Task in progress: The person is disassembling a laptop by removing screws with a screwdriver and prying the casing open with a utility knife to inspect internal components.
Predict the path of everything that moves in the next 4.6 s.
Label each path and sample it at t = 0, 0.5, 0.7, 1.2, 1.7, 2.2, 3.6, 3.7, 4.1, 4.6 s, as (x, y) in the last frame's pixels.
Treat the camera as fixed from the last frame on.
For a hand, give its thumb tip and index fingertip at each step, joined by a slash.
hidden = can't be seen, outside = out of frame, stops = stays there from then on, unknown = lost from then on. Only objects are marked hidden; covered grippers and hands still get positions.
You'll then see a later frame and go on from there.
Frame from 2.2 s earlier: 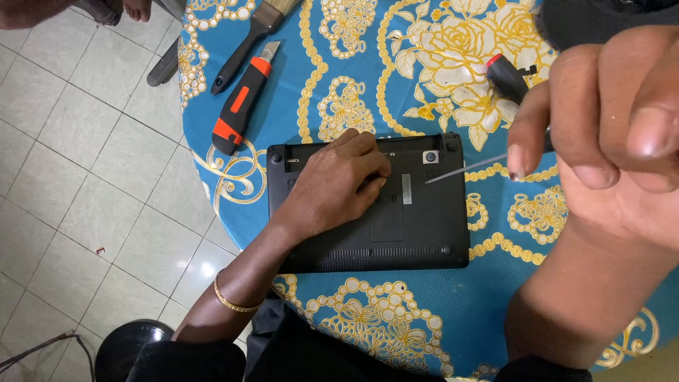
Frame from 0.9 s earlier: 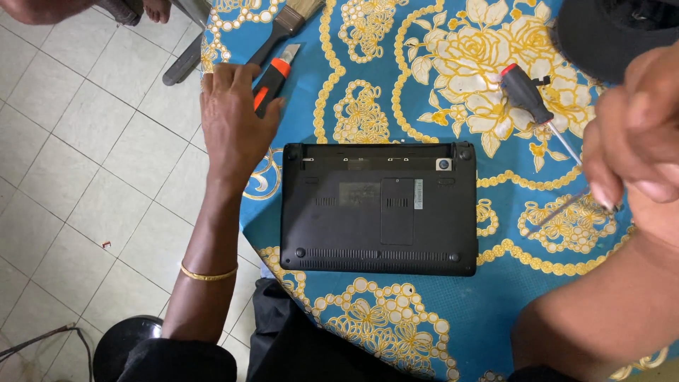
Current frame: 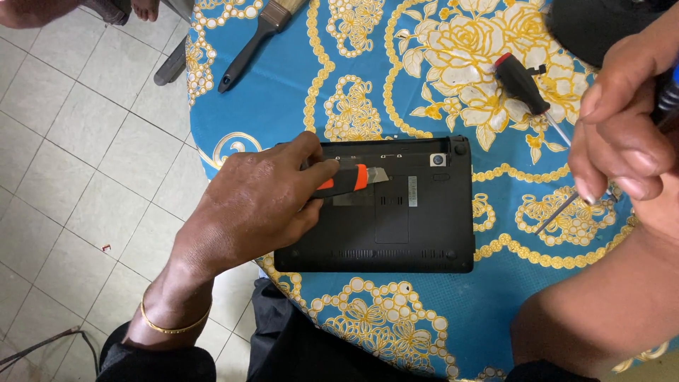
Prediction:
orange and black utility knife: (337, 180) (355, 179) (357, 178) (329, 174) (327, 188) (262, 139) (256, 146) stops
blue-capped screwdriver: (584, 191) (585, 192) (584, 191) (581, 188) (567, 174) (518, 93) (540, 103) (533, 99) (529, 94) (483, 96)
left hand: (310, 198)/(328, 166) (329, 202)/(334, 178) (330, 198)/(332, 176) (311, 193)/(331, 160) (312, 209)/(326, 174) (263, 157)/(259, 127) (401, 243)/(385, 177) (401, 240)/(386, 174) (420, 214)/(395, 173) (416, 199)/(388, 176)
right hand: (677, 131)/(583, 104) outside/(586, 110) outside/(592, 109) outside/(606, 104) (672, 123)/(616, 95) outside/(630, 41) (642, 38)/(618, 41) (638, 30)/(604, 38) (632, 27)/(596, 36) (565, 12)/(537, 34)

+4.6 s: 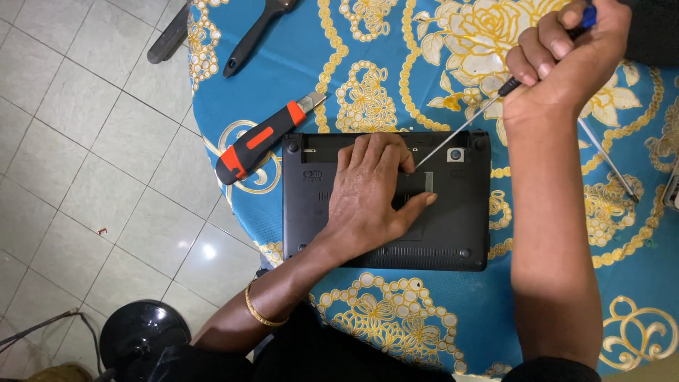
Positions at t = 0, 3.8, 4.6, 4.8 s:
black laptop: (386, 201) (386, 201) (386, 191) (388, 187)
blue-capped screwdriver: (506, 89) (554, 107) (498, 103) (500, 103)
black memory cover panel: (410, 196) (503, 267) stops
left hand: (432, 197)/(404, 173) (344, 274)/(309, 198) (340, 267)/(279, 190) (337, 252)/(272, 190)
right hand: (605, 0)/(571, 24) outside/(676, 90) (652, 78)/(604, 78) unknown

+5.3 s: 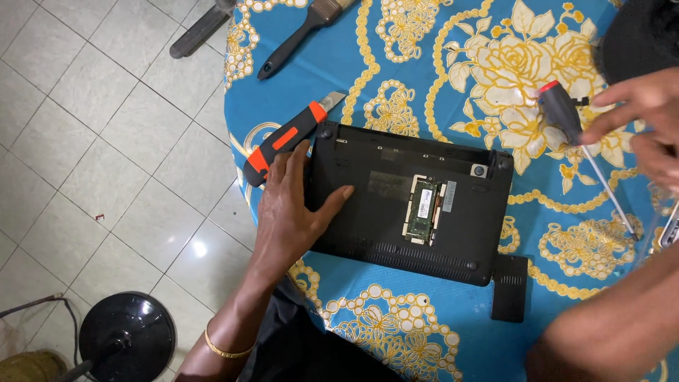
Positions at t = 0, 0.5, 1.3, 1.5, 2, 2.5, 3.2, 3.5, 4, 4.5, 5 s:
black laptop: (406, 203) (409, 202) (408, 205) (412, 207) (416, 209) (440, 232) (436, 244) (439, 247) (437, 200) (424, 198) (412, 185)
blue-capped screwdriver: (529, 134) (531, 131) (555, 191) (553, 229) (547, 243) (578, 287) (580, 285) (591, 284) (598, 258) (557, 203) (530, 196)
left hand: (347, 189)/(308, 140) (359, 169)/(320, 127) (385, 278)/(409, 181) (386, 283)/(412, 181) (393, 282)/(405, 208) (379, 272)/(396, 261) (317, 283)/(269, 215) (337, 268)/(324, 203) (339, 231)/(319, 179) (356, 256)/(322, 159) (346, 232)/(328, 148)

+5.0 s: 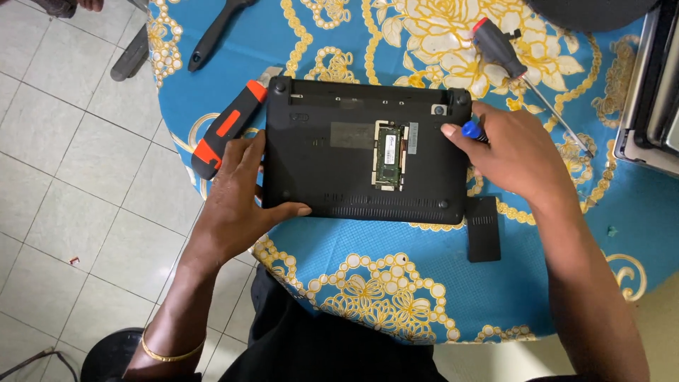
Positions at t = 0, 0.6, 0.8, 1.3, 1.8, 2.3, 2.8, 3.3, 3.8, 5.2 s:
blue-capped screwdriver: (474, 131) (481, 145) (489, 180) (481, 195) (472, 187) (475, 188) (474, 190) (535, 179) stops
left hand: (308, 209)/(272, 129) (285, 170)/(268, 135) (267, 157)/(267, 146) (270, 184)/(267, 188) (283, 169)/(257, 163) (285, 169)/(255, 179) (286, 166)/(238, 190) (275, 175)/(253, 195) (269, 180)/(254, 193) (277, 168)/(246, 193)
right hand: (444, 132)/(470, 143) (451, 145)/(457, 129) (456, 182)/(471, 166) (452, 199)/(472, 181) (446, 194)/(464, 176) (450, 193)/(468, 176) (448, 197)/(467, 184) (501, 156)/(527, 120) (444, 202)/(464, 177) (444, 201)/(465, 176)

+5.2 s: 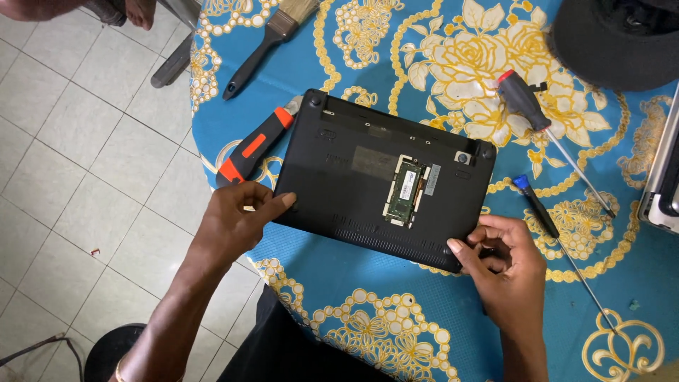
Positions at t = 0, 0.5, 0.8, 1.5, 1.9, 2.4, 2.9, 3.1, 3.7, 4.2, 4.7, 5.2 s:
black laptop: (382, 180) (388, 182) (395, 182) (397, 174) (391, 176) (402, 140) (401, 186) (383, 190) (393, 186) (398, 178) stops
left hand: (295, 199)/(263, 220) (294, 209)/(294, 206) (286, 204)/(307, 201) (298, 210)/(303, 191) (303, 218)/(312, 200) (303, 216)/(310, 200) (296, 209)/(302, 193) (262, 199)/(289, 200) (308, 197)/(297, 194) (310, 177)/(294, 182) (317, 186)/(298, 175) (319, 182)/(296, 173)
right hand: (455, 246)/(479, 222) (433, 244)/(461, 195) (344, 255)/(355, 158) (356, 213)/(359, 146) (373, 173)/(373, 124) (409, 47)/(408, 35) (381, 193)/(355, 137) (370, 227)/(347, 173) (452, 201)/(457, 175) (495, 214)/(501, 198) (491, 224)/(495, 209) (484, 247)/(489, 241)

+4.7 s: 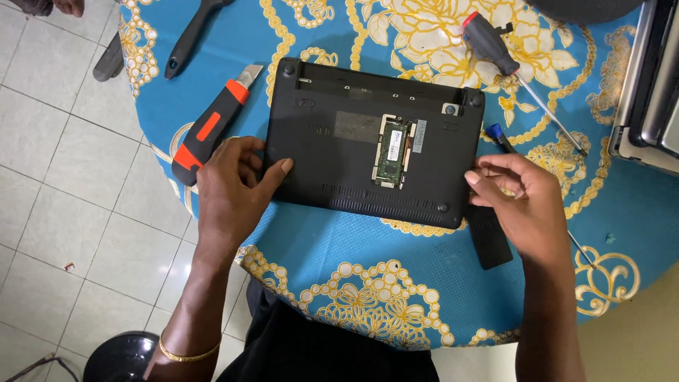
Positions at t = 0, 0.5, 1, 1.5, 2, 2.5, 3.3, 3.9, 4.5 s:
black laptop: (372, 143) (371, 144) (374, 144) (372, 149) (387, 145) (400, 150) (350, 77) (368, 14) (355, 6)
left hand: (289, 162)/(266, 153) (290, 157)/(263, 152) (289, 162)/(265, 147) (313, 209)/(264, 131) (311, 200)/(286, 149) (317, 174)/(297, 132) (257, 250)/(262, 140) (254, 156)/(313, 126) (240, 131)/(301, 105)
right hand: (471, 179)/(473, 164) (465, 203)/(470, 197) (466, 211)/(466, 202) (458, 223)/(463, 210) (470, 222)/(490, 201) (366, 291)/(473, 188) (301, 244)/(338, 45) (284, 196)/(332, 37) (274, 219)/(321, 23)

